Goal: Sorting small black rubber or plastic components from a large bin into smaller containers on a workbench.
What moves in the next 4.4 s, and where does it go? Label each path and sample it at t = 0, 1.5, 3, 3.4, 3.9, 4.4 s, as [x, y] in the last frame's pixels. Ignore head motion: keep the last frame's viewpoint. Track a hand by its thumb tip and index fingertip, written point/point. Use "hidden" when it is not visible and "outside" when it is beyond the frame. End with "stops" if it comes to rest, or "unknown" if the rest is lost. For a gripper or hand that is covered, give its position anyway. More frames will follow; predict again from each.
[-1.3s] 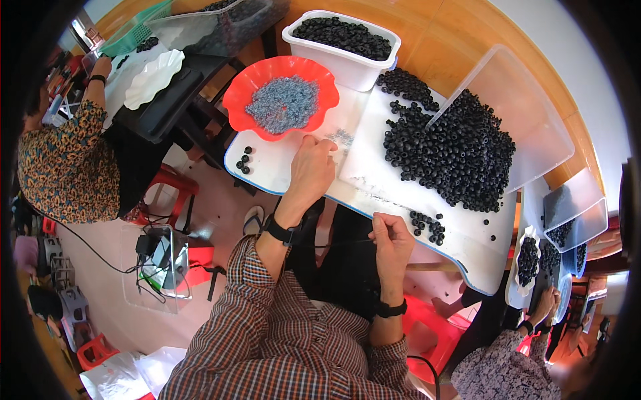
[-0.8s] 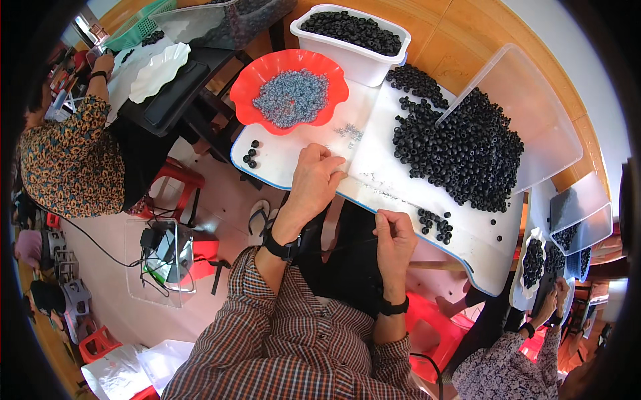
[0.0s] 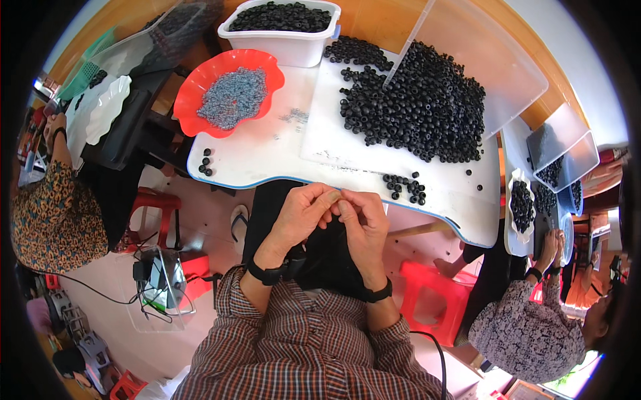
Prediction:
tiny translucent blue-gray bead: [339, 193] [386, 208] [350, 186] hidden hidden hidden
thin beading thread: hidden [377, 224] hidden hidden hidden [370, 197]
left hand: [335, 194]/[341, 202] [378, 187]/[379, 177] [337, 179]/[346, 171] [343, 186]/[350, 179] [342, 189]/[351, 186] [338, 184]/[347, 181]
right hand: [344, 205]/[347, 192] [395, 209]/[395, 208] [355, 191]/[357, 186] [354, 194]/[357, 190] [353, 195]/[357, 196] [397, 182]/[401, 181]

